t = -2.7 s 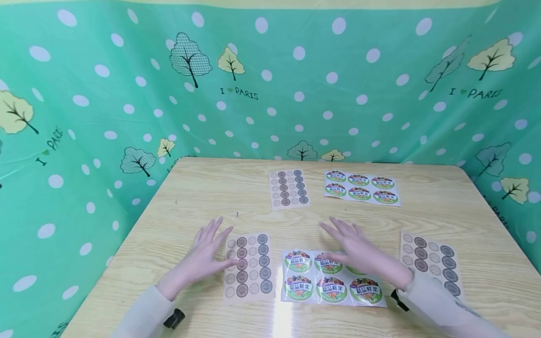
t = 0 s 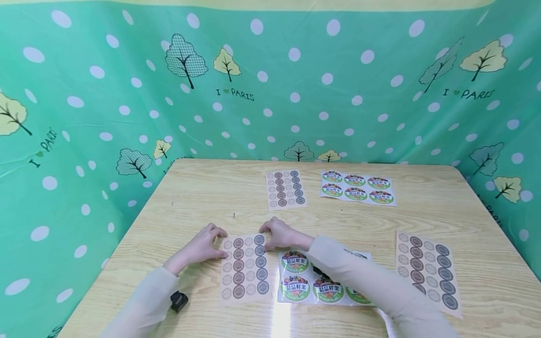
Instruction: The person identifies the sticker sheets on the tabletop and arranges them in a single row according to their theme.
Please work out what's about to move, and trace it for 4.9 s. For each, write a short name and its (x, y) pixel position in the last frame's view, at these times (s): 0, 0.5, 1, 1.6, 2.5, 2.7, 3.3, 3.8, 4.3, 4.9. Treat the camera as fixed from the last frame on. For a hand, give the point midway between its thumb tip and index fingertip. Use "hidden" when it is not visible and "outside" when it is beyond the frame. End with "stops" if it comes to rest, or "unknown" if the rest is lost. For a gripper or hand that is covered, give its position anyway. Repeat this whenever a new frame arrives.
tan sheet of round stickers: (244, 267) (244, 267) (244, 267) (247, 266) (236, 254) (232, 250) (226, 242) (214, 238) (205, 233) (200, 231)
left hand: (223, 248) (222, 250) (223, 250) (221, 244) (210, 229) (207, 225) (201, 219) (192, 217) (184, 216) (178, 217)
right hand: (259, 243) (258, 243) (258, 243) (258, 239) (254, 233) (251, 229) (242, 221) (234, 223) (224, 224) (217, 225)

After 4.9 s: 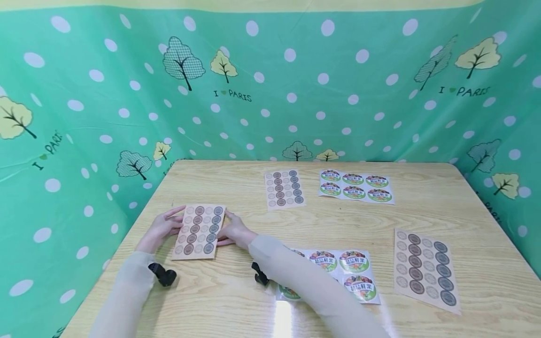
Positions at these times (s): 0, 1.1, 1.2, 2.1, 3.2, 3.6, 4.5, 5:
left hand: (177, 217) (176, 217) (176, 217) (182, 210) (225, 202) (243, 198) (261, 190) (263, 192)

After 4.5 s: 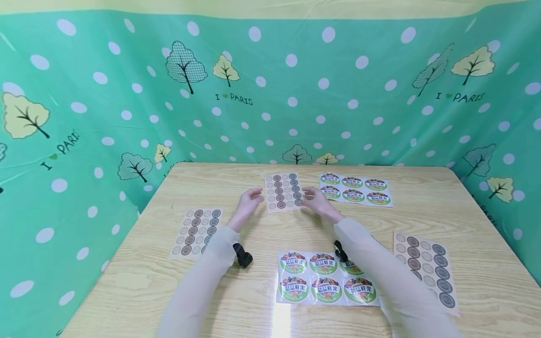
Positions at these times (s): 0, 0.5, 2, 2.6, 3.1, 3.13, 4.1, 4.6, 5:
tan sheet of round stickers: (284, 192) (283, 191) (284, 191) (283, 191) (283, 190) (282, 190) (284, 194) (281, 196) (277, 200)
left hand: (261, 193) (263, 194) (266, 193) (263, 193) (263, 193) (263, 194) (263, 198) (259, 199) (254, 203)

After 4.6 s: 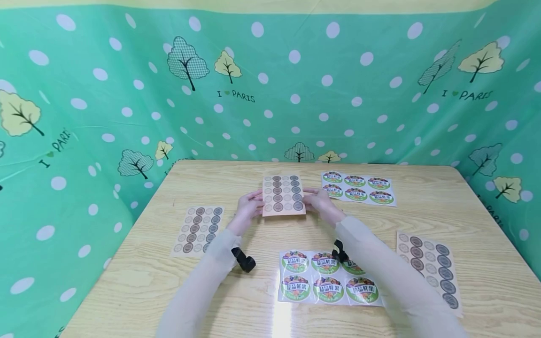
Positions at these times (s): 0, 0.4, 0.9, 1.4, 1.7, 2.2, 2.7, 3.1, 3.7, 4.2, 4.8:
tan sheet of round stickers: (283, 194) (279, 199) (273, 205) (265, 211) (261, 215) (252, 221) (246, 225) (243, 226) (241, 228) stops
left hand: (260, 198) (256, 202) (249, 208) (241, 215) (236, 218) (228, 225) (222, 227) (218, 230) (217, 233) stops
right hand: (300, 196) (298, 200) (292, 206) (284, 214) (279, 218) (270, 224) (264, 229) (261, 231) (258, 234) stops

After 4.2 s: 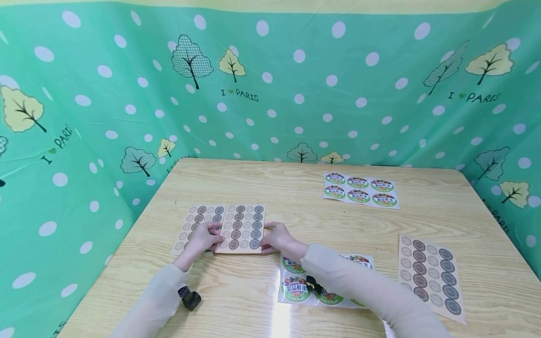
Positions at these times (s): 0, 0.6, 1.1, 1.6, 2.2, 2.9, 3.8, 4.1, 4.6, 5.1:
left hand: (218, 233) (217, 234) (216, 234) (217, 232) (241, 226) (278, 221) (324, 225) (341, 232) (365, 240) (383, 248)
right hand: (259, 237) (258, 238) (257, 238) (256, 237) (275, 237) (311, 231) (368, 241) (387, 244) (415, 250) (438, 255)

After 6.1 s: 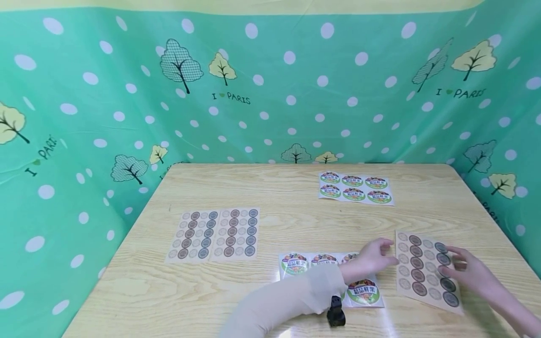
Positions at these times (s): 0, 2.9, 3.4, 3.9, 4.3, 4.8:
tan sheet of round stickers: (426, 269) (390, 253) (373, 245) (354, 238) (341, 235) (327, 231)
left hand: (397, 253) (364, 239) (349, 233) (331, 228) (318, 225) (304, 222)
right hand: (444, 258) (419, 246) unknown

